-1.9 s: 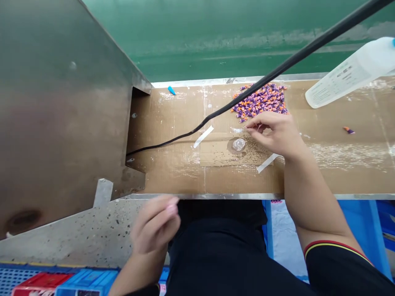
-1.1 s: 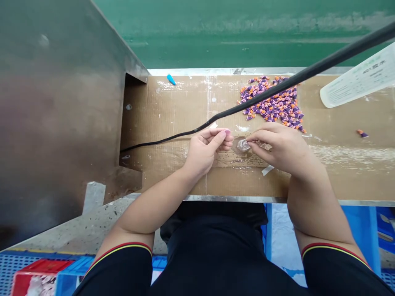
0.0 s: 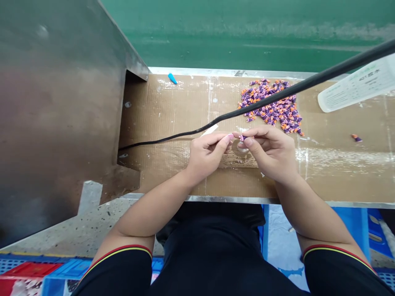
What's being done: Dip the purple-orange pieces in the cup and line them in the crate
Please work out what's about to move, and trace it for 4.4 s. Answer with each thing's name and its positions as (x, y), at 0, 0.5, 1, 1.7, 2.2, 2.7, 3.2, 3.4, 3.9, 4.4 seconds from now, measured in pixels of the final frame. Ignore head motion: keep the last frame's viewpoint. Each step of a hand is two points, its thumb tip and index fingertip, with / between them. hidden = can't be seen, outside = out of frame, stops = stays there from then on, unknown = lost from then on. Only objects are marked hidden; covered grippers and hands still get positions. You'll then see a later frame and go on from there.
purple-orange piece: (242, 138) (238, 140) (240, 138) (239, 139) (248, 143) (247, 140) (236, 139) stops
left hand: (232, 137)/(237, 139) (237, 139)/(233, 136) (230, 132)/(226, 132) (232, 134)/(228, 135) (237, 138)/(231, 135) (234, 134)/(229, 136) (232, 136)/(231, 138) (232, 137)/(232, 139) (234, 143)/(235, 142) (233, 148)/(239, 140)
right hand: (243, 141)/(241, 137) (240, 143)/(237, 139) (241, 140)/(238, 137) (243, 141)/(238, 139) (250, 145)/(243, 147) (247, 142)/(242, 143) (236, 142)/(233, 141) (237, 142)/(232, 142) (236, 143)/(236, 145) (237, 144)/(236, 143)

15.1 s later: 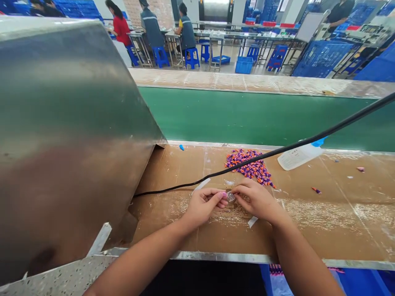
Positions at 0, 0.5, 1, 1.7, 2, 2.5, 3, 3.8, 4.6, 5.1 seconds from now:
purple-orange piece: (231, 192) (232, 191) (230, 191) (225, 193) (222, 192) (222, 193) (224, 193) (220, 193) (258, 208) (278, 215)
small pink piece: (225, 195) (217, 190) (215, 188) (218, 189) (219, 191) (220, 192) (222, 192) (218, 193) (256, 206) (275, 213)
left hand: (229, 195)/(227, 196) (221, 188)/(218, 191) (220, 187)/(216, 189) (221, 188)/(219, 191) (220, 192)/(217, 193) (223, 195)/(222, 194) (221, 200)/(224, 193) (216, 200)/(221, 194) unknown
right hand: (236, 194)/(230, 196) (237, 191)/(231, 193) (229, 191)/(227, 191) (224, 195)/(221, 192) (224, 195)/(219, 193) (224, 196)/(219, 194) (225, 195)/(220, 195) (222, 198)/(217, 197) (279, 214)/(269, 213) (284, 219)/(280, 206)

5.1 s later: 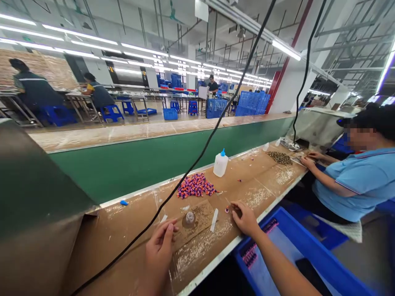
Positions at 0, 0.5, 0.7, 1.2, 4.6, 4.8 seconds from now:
purple-orange piece: (228, 210) (248, 209) (254, 208) hidden hidden hidden
small pink piece: (226, 210) (247, 208) (253, 207) hidden hidden hidden
purple-orange piece: hidden hidden hidden hidden (191, 199) (193, 211)
small pink piece: hidden hidden hidden hidden (170, 288) (191, 228)
left hand: (172, 223)/(175, 222) (175, 221)/(175, 220) (175, 220)/(175, 221) (178, 218)/(176, 220) (168, 288)/(180, 278) (188, 232)/(192, 228)
right hand: (232, 211)/(227, 203) (228, 209)/(228, 208) (252, 209)/(251, 209) (258, 249)/(260, 253) (191, 198)/(191, 203) (193, 209)/(193, 213)

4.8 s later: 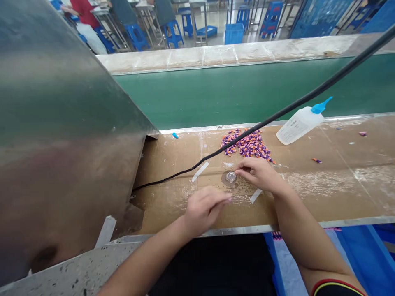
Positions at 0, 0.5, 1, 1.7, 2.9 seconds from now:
purple-orange piece: (234, 173) (231, 174) (229, 169) (223, 171) (220, 172)
small pink piece: (230, 198) (219, 173) (217, 172) stops
left hand: (225, 199)/(230, 199) (220, 172)/(221, 175) (221, 173)/(218, 171) (221, 172)/(221, 172) (218, 171)/(218, 171)
right hand: (235, 170)/(234, 174) (233, 174)/(229, 177) (236, 171)/(230, 172) (224, 173)/(220, 172) (223, 174)/(219, 175)

